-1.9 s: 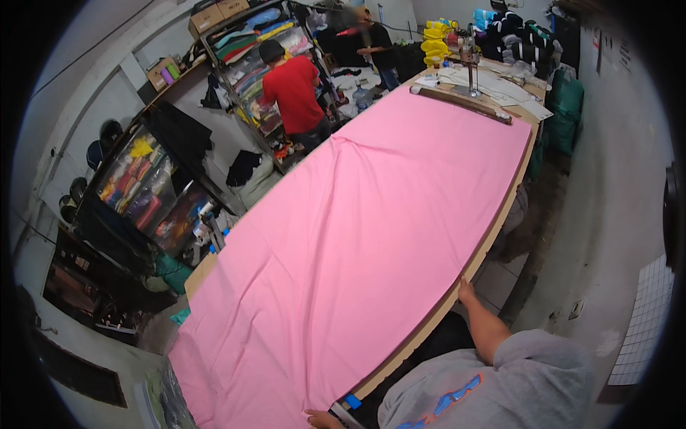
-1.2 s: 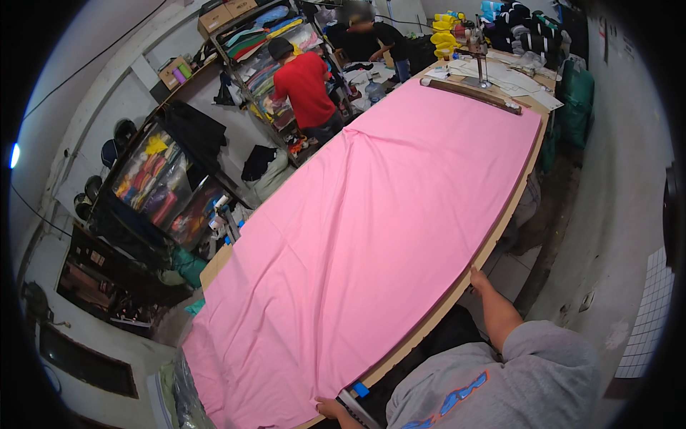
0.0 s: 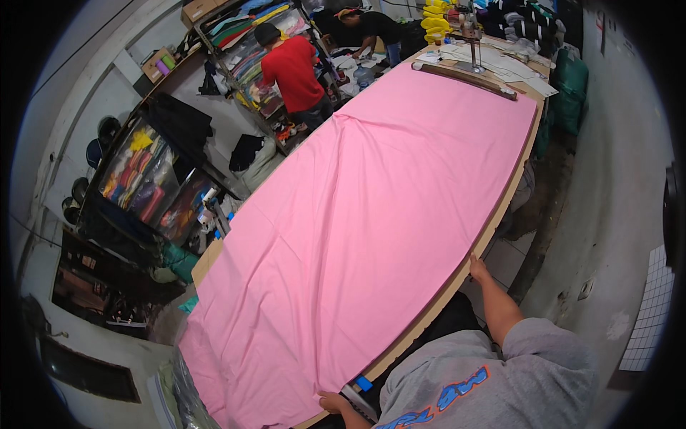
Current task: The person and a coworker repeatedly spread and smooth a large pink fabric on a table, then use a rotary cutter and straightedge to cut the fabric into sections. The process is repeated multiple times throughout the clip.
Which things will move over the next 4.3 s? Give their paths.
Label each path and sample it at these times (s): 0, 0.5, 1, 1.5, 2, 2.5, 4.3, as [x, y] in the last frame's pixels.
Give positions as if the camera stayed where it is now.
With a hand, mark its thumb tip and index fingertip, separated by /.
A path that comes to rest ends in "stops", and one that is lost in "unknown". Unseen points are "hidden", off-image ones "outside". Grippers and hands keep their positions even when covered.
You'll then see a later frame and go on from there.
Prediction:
right hand: [471, 251]/[478, 259] [471, 250]/[478, 258] [473, 250]/[480, 258] [471, 250]/[478, 259] [471, 250]/[479, 258] [472, 252]/[476, 260] [487, 275]/[489, 279]

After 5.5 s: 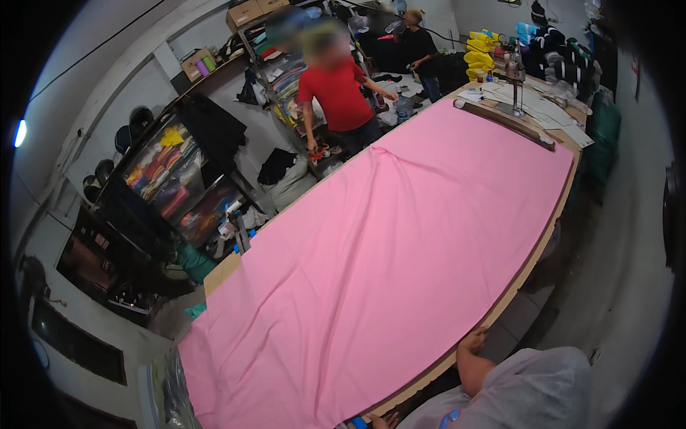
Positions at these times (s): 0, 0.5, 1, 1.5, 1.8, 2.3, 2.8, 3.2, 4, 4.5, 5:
large pink fabric: [370, 268] [370, 268] [370, 268] [370, 268] [370, 268] [370, 268] [390, 266] [374, 288] [373, 287] [354, 294] [349, 305]
right hand: [487, 325]/[481, 332] [486, 324]/[481, 332] [487, 325]/[483, 334] [482, 315]/[481, 324] [487, 322]/[485, 331] [483, 323]/[479, 329] [489, 301]/[491, 303] [484, 297]/[485, 302] [487, 295]/[490, 299] [491, 292]/[493, 297] [493, 294]/[493, 301]

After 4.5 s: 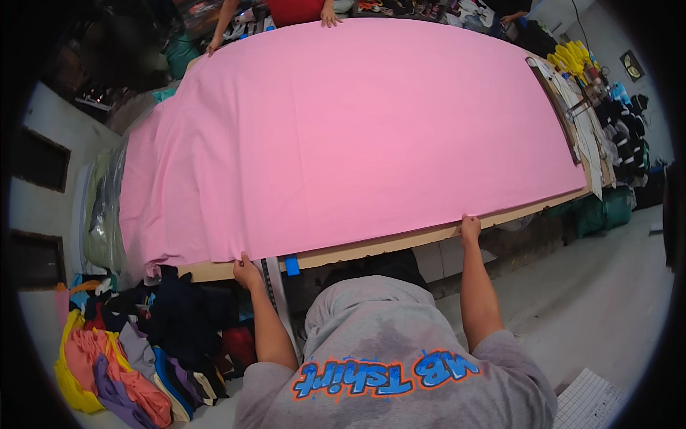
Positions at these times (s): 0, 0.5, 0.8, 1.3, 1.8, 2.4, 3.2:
large pink fabric: [338, 134] [327, 142] [328, 146] [387, 128] stops
left hand: [243, 252]/[246, 261] [242, 250]/[245, 259] [243, 256]/[244, 264] [329, 226]/[331, 224] [341, 215]/[337, 198] [332, 216]/[324, 196] [342, 219]/[332, 198]
right hand: [464, 213]/[463, 220] [465, 217]/[461, 222] [456, 230]/[452, 241] [452, 234]/[448, 247] [447, 233]/[441, 242] [444, 233]/[436, 242] [450, 235]/[445, 244]

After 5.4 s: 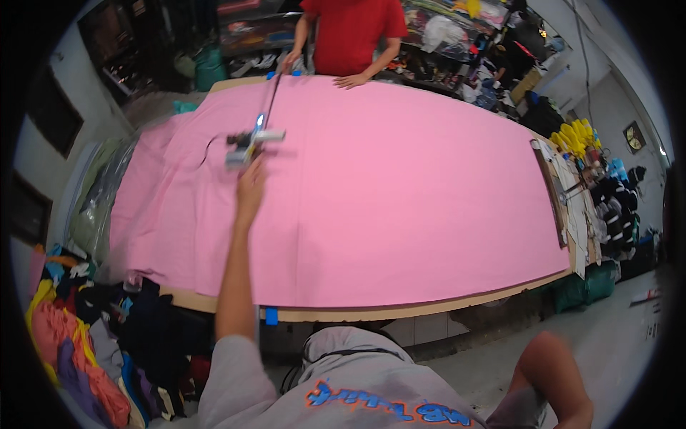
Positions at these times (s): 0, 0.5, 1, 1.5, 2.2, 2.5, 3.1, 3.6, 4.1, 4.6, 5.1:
large pink fabric: [348, 193] [348, 193] [348, 193] [348, 193] [211, 148] [296, 92] [440, 157] [452, 187] [481, 194] [507, 185] [476, 190]
long brown weight bar: [551, 191] [551, 191] [551, 191] [551, 191] [551, 191] [551, 191] [551, 191] [551, 191] [551, 205] [559, 206] [561, 206]
rotary fabric cutter: [252, 147] [257, 116] [264, 84] [272, 54] hidden hidden hidden hidden hidden hidden hidden
long metal straightedge rail: [257, 316] [257, 316] [257, 316] [246, 208] [503, 333] stops
left hand: [269, 171]/[271, 160] [316, 309]/[323, 304] [259, 347]/[262, 345] [228, 309]/[231, 309] [182, 220]/[171, 225] [348, 156]/[320, 147] [573, 233]/[570, 234] [542, 255]/[533, 264] [544, 254]/[538, 259] [569, 226]/[563, 228] [560, 246]/[555, 246]

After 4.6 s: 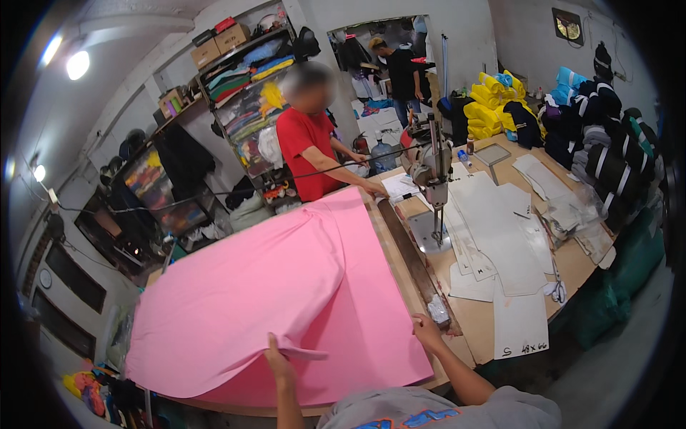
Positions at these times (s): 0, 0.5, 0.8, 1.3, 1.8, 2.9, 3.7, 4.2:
large pink fabric: [247, 300] [242, 315] [240, 316] [254, 320] [262, 313] [288, 323] [285, 324] [280, 326]
left hand: [270, 332]/[281, 333] [316, 356]/[327, 352] [299, 360]/[308, 359] [215, 368]/[224, 362] [244, 361]/[255, 357] [255, 392]/[262, 390] [251, 396]/[256, 394] [253, 390]/[254, 390]
right hand: [413, 325]/[412, 316] [324, 349]/[330, 353] [339, 351]/[345, 345] [366, 372]/[377, 363] [358, 355]/[363, 343] [425, 357]/[429, 352] [442, 351]/[444, 359] [442, 356]/[444, 360]

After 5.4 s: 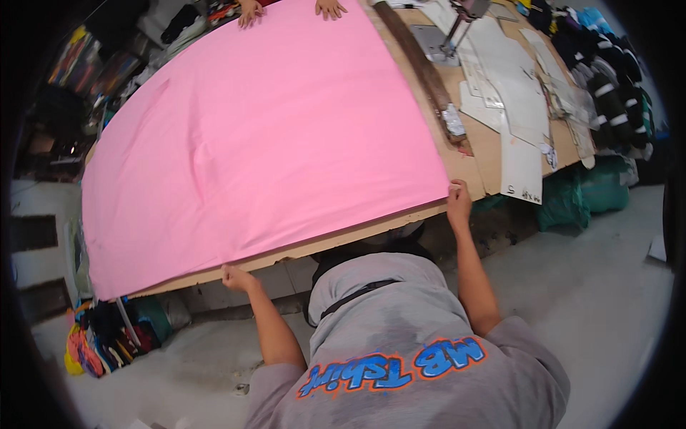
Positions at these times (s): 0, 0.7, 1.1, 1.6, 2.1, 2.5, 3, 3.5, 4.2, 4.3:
large pink fabric: [268, 145] [255, 145] [255, 145] [255, 145] [255, 145] [255, 145] [174, 183] [158, 195] [142, 206] [142, 201]
long brown weight bar: [422, 71] [422, 71] [422, 71] [407, 50] [366, 63] [361, 60] stops
left hand: [225, 265]/[230, 267] [336, 177]/[325, 160] [336, 179]/[325, 161] [344, 185]/[332, 167] [337, 205]/[335, 190] [204, 255]/[203, 250] [185, 269]/[182, 263] [183, 261]/[181, 259] [118, 286]/[123, 291] [119, 282]/[126, 285]
right hand: [451, 186]/[453, 182] [363, 172]/[365, 152] [448, 157]/[457, 146] [437, 126]/[449, 103] [410, 152]/[421, 133] [332, 240]/[330, 226] [247, 274]/[246, 262] [203, 277]/[205, 265] [188, 260]/[189, 253] [188, 261]/[189, 254]

